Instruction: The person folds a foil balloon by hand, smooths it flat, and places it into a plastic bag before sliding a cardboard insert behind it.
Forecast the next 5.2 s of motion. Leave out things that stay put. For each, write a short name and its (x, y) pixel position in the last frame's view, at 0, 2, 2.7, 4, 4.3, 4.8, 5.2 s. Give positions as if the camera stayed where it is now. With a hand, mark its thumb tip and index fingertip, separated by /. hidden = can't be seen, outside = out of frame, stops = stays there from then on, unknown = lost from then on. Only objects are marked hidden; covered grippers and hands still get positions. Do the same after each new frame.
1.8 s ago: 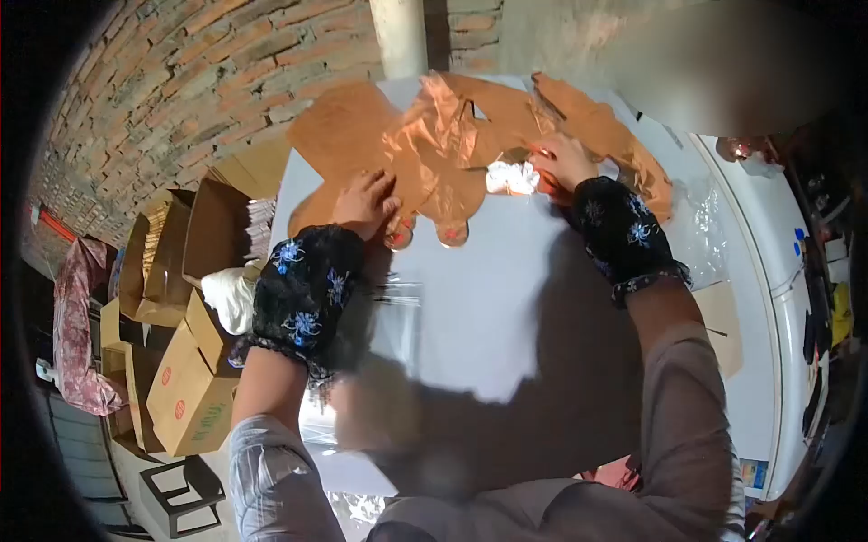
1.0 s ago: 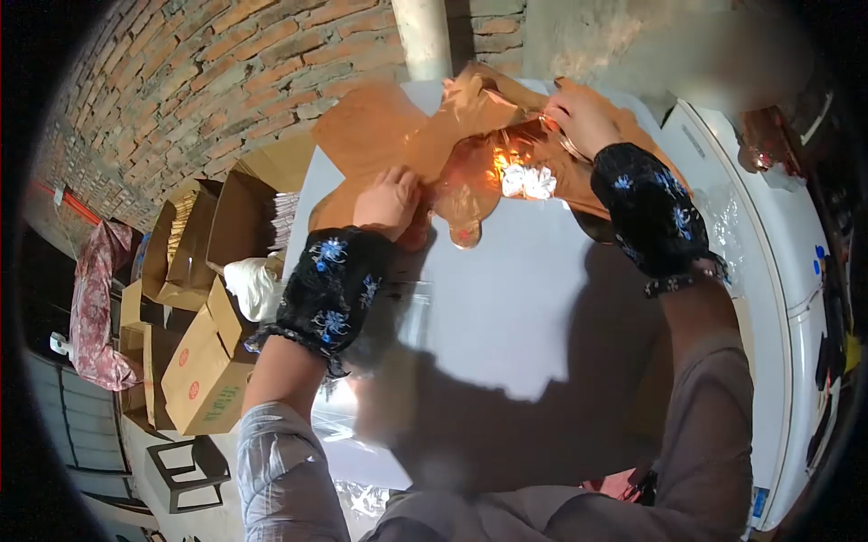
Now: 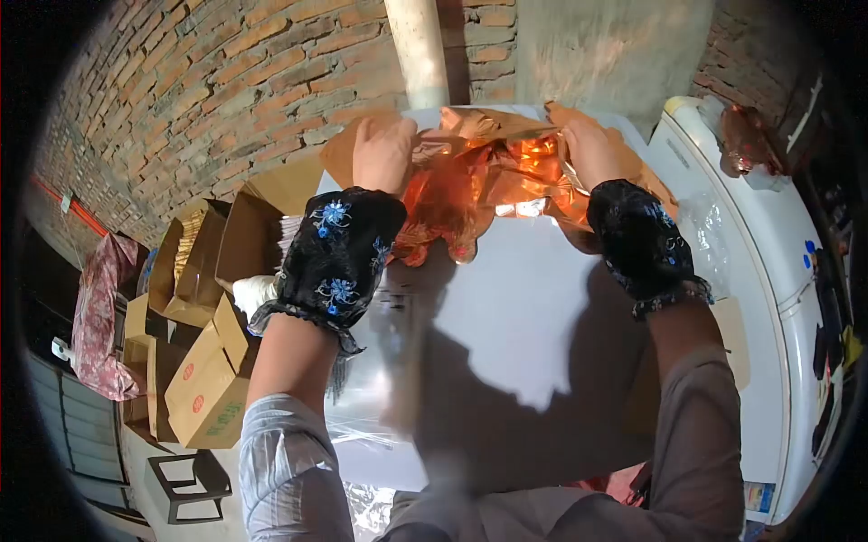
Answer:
copper foil letter A balloon: (481, 146) (496, 362) (519, 397) (491, 373) (507, 355) (499, 351) (464, 355)
left hand: (410, 136)/(406, 136) (411, 359)/(483, 360) (420, 389)/(430, 381) (389, 380)/(384, 344) (411, 362)/(406, 327) (382, 347)/(377, 315) (315, 275)/(311, 261)
right hand: (565, 136)/(568, 136) (511, 437)/(509, 420) (616, 431)/(653, 402) (749, 377)/(755, 368) (691, 406)/(700, 381) (589, 419)/(600, 381) (528, 357)/(525, 322)

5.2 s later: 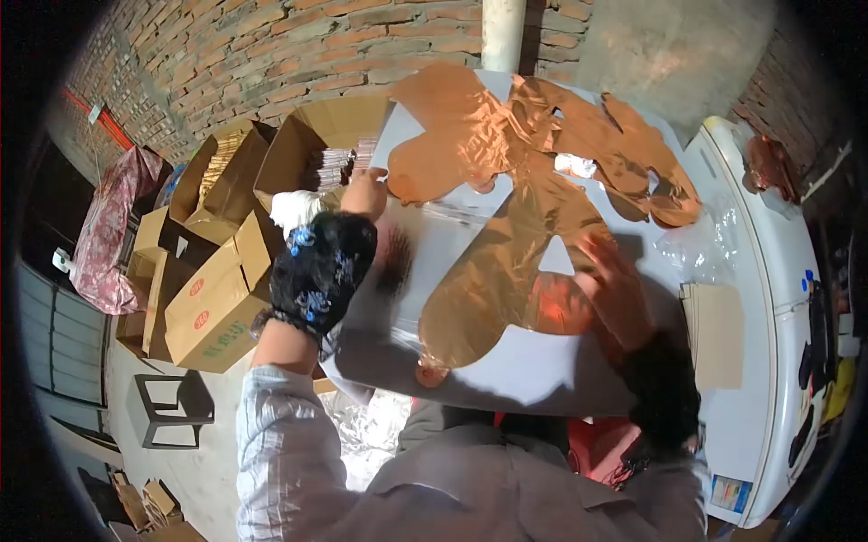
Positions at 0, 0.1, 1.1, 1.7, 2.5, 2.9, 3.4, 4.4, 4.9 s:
copper foil letter A balloon: (522, 271) (518, 261) (473, 257) stops
left hand: (384, 185)/(380, 173) (386, 185)/(382, 173) (382, 180)/(379, 172) (387, 169)/(383, 170) (408, 162)/(401, 151) (418, 157)/(410, 155) (411, 165)/(413, 159) (408, 160)/(409, 153) (408, 159)/(408, 154)
right hand: (579, 279)/(581, 248) (538, 247)/(535, 214) (429, 181)/(435, 165) (432, 169)/(435, 162) (432, 151)/(440, 155) (434, 155)/(442, 159) (433, 154)/(435, 151) (422, 165)/(432, 160) (417, 162)/(427, 157)

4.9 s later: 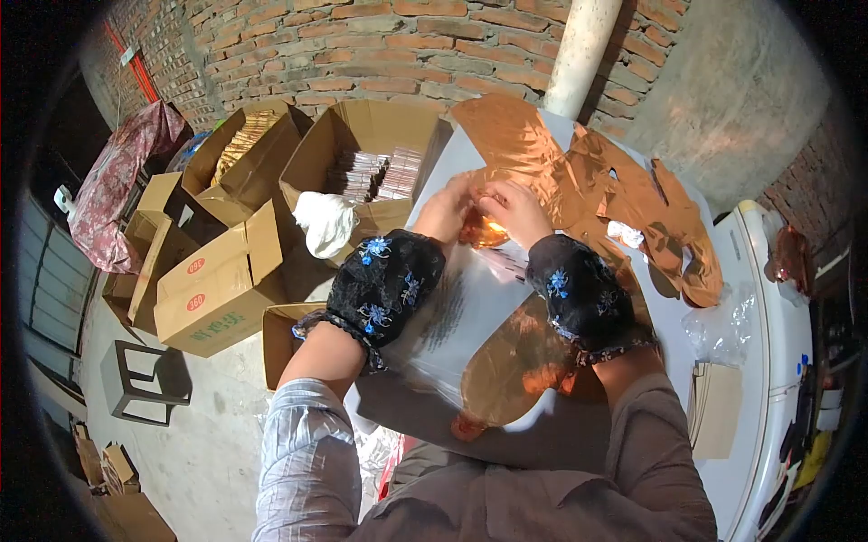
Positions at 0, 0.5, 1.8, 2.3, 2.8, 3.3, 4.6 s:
copper foil heart balloon: (507, 160) (508, 157) (506, 158) (508, 153) (536, 141) (629, 140) (586, 392)
left hand: (479, 200)/(478, 194) (475, 202)/(476, 196) (483, 190)/(468, 178) (496, 203)/(497, 182) (493, 228)/(491, 213) (521, 184)/(523, 189) (597, 268)/(595, 256)
right hand: (483, 203)/(493, 200) (487, 193)/(491, 198) (500, 187)/(504, 195) (507, 182)/(512, 186) (598, 79)/(585, 73) (686, 37)/(673, 41) (515, 450)/(515, 439)

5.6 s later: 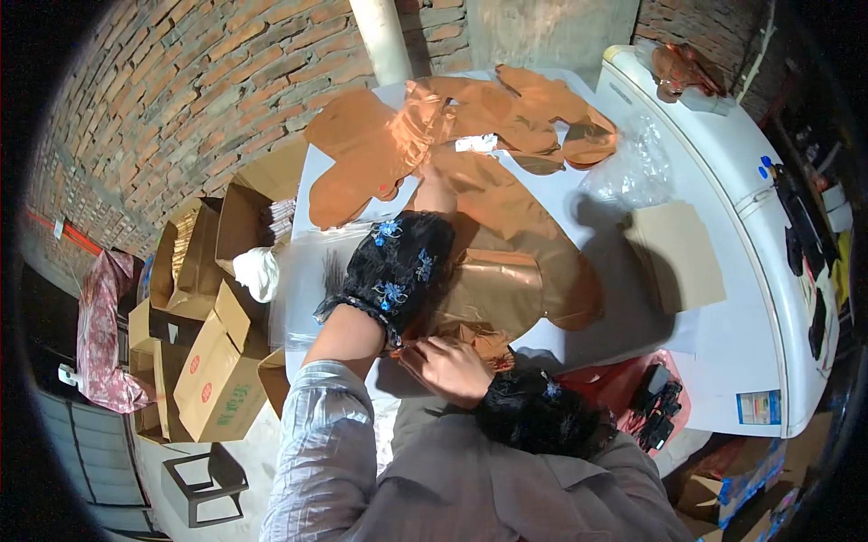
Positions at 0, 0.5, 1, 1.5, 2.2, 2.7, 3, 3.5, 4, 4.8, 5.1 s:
copper foil letter A balloon: (509, 224) (509, 224) (509, 224) (509, 224) (509, 224) (509, 224) (509, 224) (468, 254) (461, 258) (465, 271) (465, 271)
copper foil heart balloon: (475, 291) (480, 287) (481, 289) (484, 298) (468, 311) (470, 316) (473, 315) (482, 319) (480, 319) (480, 329) (483, 327)
left hand: (447, 186)/(433, 171) (455, 193)/(443, 176) (454, 184)/(452, 169) (454, 188)/(442, 169) (384, 388)/(372, 364) (419, 392)/(412, 367) (373, 368)/(357, 340) (365, 352)/(368, 334) (352, 345)/(356, 328) (431, 394)/(428, 373) (428, 391)/(429, 378)
right hand: (412, 362)/(408, 348) (423, 371)/(423, 352) (452, 371)/(445, 351) (459, 380)/(457, 361) (555, 308)/(562, 277) (561, 311)/(570, 279) (562, 311)/(570, 280) (564, 311)/(572, 281) stops

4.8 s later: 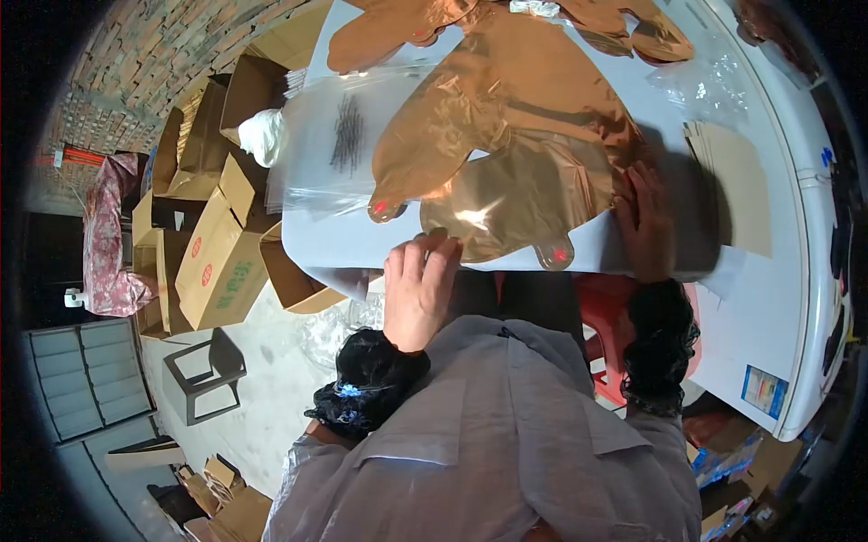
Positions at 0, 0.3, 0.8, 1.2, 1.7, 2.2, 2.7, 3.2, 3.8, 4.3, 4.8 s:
copper foil heart balloon: (522, 196) (525, 197) (532, 191) (532, 195) (525, 198) (530, 184) (499, 167) (475, 169) stops
left hand: (451, 268)/(453, 239) (448, 264)/(452, 247) (461, 273)/(472, 236) (461, 268)/(472, 238) (455, 270)/(450, 240) (461, 197)/(495, 201) (426, 183)/(441, 173) (391, 193)/(403, 184) (396, 178)/(405, 177) (398, 176)/(405, 176) (393, 174)/(403, 165)
right hand: (623, 198)/(633, 170) (626, 201)/(635, 168) (657, 208)/(662, 184) (617, 241)/(618, 231) (589, 248)/(586, 249) (600, 233)/(589, 233) (549, 249)/(533, 243) (516, 236)/(510, 228) (510, 228)/(502, 222) stops

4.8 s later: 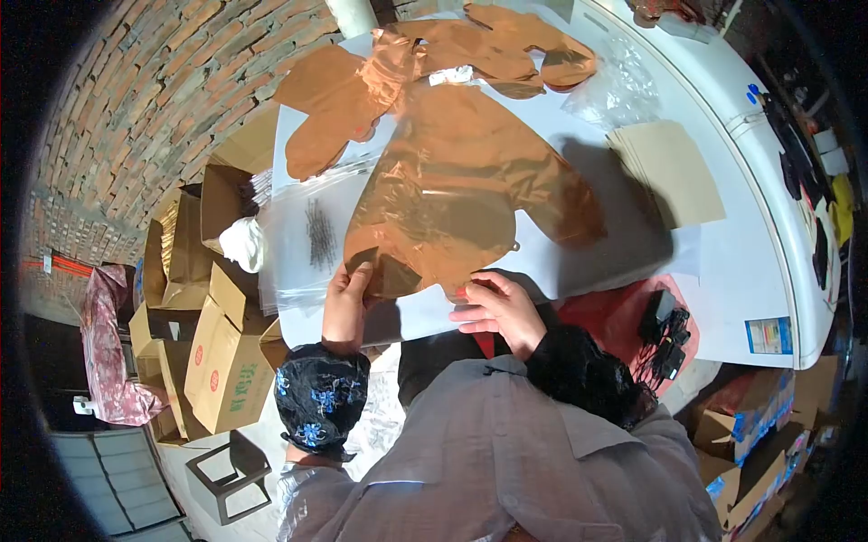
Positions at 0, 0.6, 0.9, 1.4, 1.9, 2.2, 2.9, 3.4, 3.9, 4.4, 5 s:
copper foil letter balloon with cutout: (529, 38) (529, 38) (529, 38) (529, 38) (529, 38) (529, 38) (529, 38) (529, 38) (533, 38) (541, 28) outside
left hand: (364, 264)/(370, 254) (361, 272)/(345, 242) (361, 273)/(348, 242) (358, 275)/(339, 243) (342, 298)/(325, 267) (394, 312)/(358, 265) (398, 314)/(358, 268) (370, 300)/(337, 264) (376, 295)/(346, 261) stops
right hand: (470, 285)/(465, 282) (472, 285)/(465, 282) (472, 286)/(466, 282) (482, 284)/(470, 288) (503, 314)/(504, 297) (516, 290)/(518, 260) (522, 269)/(524, 242) (563, 106)/(560, 81) (573, 79)/(572, 77) outside outside

